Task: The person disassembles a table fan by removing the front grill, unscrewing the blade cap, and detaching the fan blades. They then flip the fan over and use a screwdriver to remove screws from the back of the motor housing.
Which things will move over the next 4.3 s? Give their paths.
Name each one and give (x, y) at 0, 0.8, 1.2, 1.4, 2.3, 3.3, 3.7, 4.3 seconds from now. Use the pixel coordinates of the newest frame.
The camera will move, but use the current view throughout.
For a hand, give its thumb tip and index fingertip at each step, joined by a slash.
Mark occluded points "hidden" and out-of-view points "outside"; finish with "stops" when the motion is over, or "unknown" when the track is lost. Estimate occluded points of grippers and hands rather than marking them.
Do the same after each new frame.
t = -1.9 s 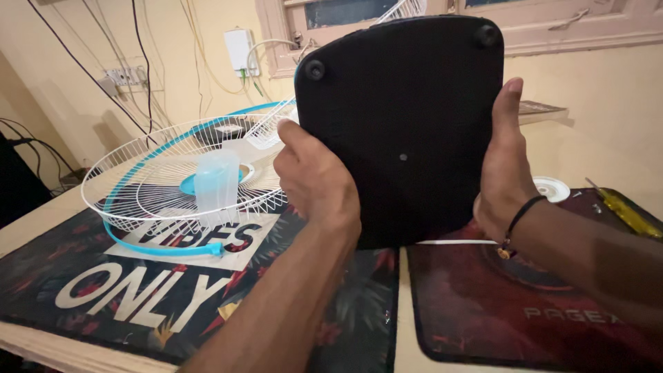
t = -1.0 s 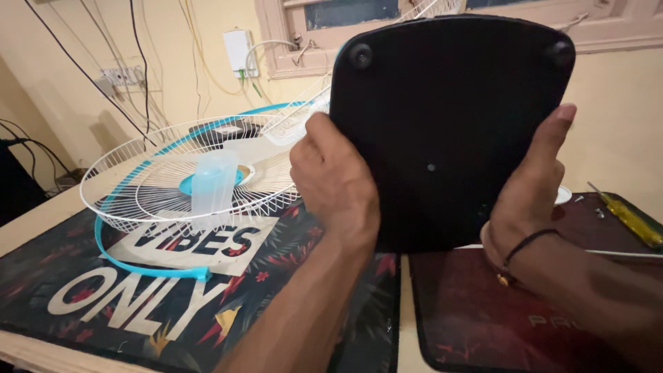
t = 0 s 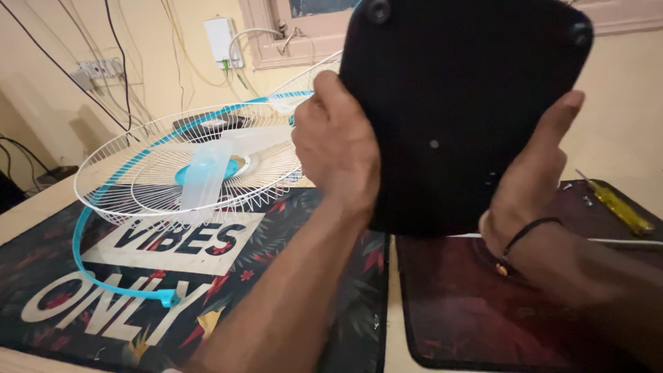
table fan with black base: (454, 112) (431, 112) (426, 127) (416, 128) (413, 130) (410, 126) (420, 124) (425, 124)
yellow-handled screwdriver: (616, 203) (616, 203) (616, 203) (616, 203) (572, 93) (539, 104) (544, 98) (514, 105)
left hand: (319, 76)/(345, 111) (314, 91)/(350, 109) (336, 140)/(335, 143) (337, 148)/(332, 153) (283, 53)/(272, 61) (385, 36)/(369, 22) (395, 38)/(375, 27) (394, 51)/(377, 11)
right hand: (573, 108)/(529, 122) (543, 97)/(493, 122) (592, 153)/(625, 142) (583, 189)/(624, 169) (562, 115)/(577, 94) (521, 129)/(529, 95) (527, 114)/(536, 73) (499, 137)/(528, 102)

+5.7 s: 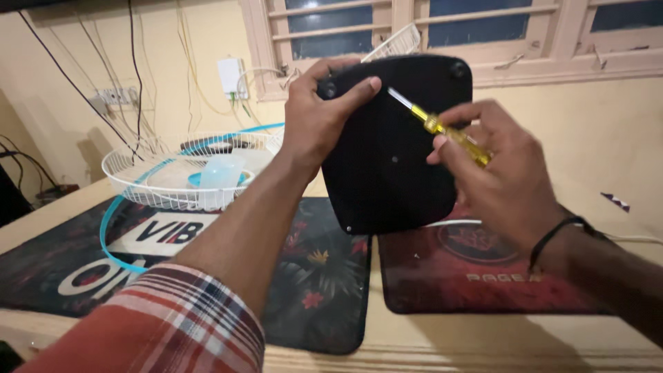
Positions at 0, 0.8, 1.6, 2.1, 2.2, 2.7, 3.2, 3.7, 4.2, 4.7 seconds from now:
yellow-handled screwdriver: (439, 127) (397, 123) (376, 124) (374, 124) (373, 124) (374, 123) (373, 122) (371, 124) (372, 119) (365, 114)
left hand: (375, 86)/(360, 67) (355, 88)/(325, 63) (355, 86)/(345, 68) (355, 86)/(344, 69) (354, 86)/(344, 70) (355, 87)/(345, 71) (357, 87)/(349, 71) (360, 86)/(348, 66) stops
right hand: (441, 141)/(443, 126) (397, 122)/(399, 129) (381, 121)/(366, 129) (380, 121)/(365, 135) (380, 119)/(365, 135) (381, 117)/(368, 132) (381, 117)/(366, 133) (378, 124)/(363, 137) (374, 117)/(369, 115) (370, 114)/(372, 124)

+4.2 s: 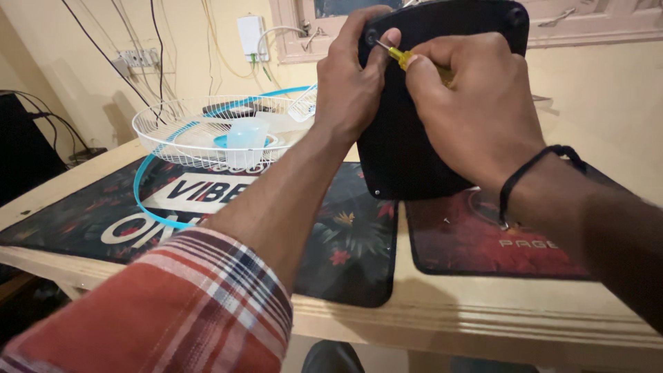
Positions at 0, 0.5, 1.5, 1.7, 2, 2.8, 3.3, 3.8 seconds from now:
yellow-handled screwdriver: (412, 62) (405, 58) (398, 63) (403, 70) (405, 70) (413, 55) (412, 53) (398, 50)
left hand: (398, 30)/(384, 9) (393, 31)/(379, 12) (391, 33)/(380, 12) (390, 32)/(375, 11) (392, 28)/(375, 11) (414, 48)/(388, 22) (408, 53)/(383, 21) (401, 52)/(380, 21)
right hand: (416, 58)/(409, 59) (411, 56)/(411, 70) (396, 78)/(382, 36) (396, 80)/(382, 36) (391, 71)/(389, 51) (411, 60)/(412, 66) (407, 54)/(411, 45) (399, 68)/(409, 53)

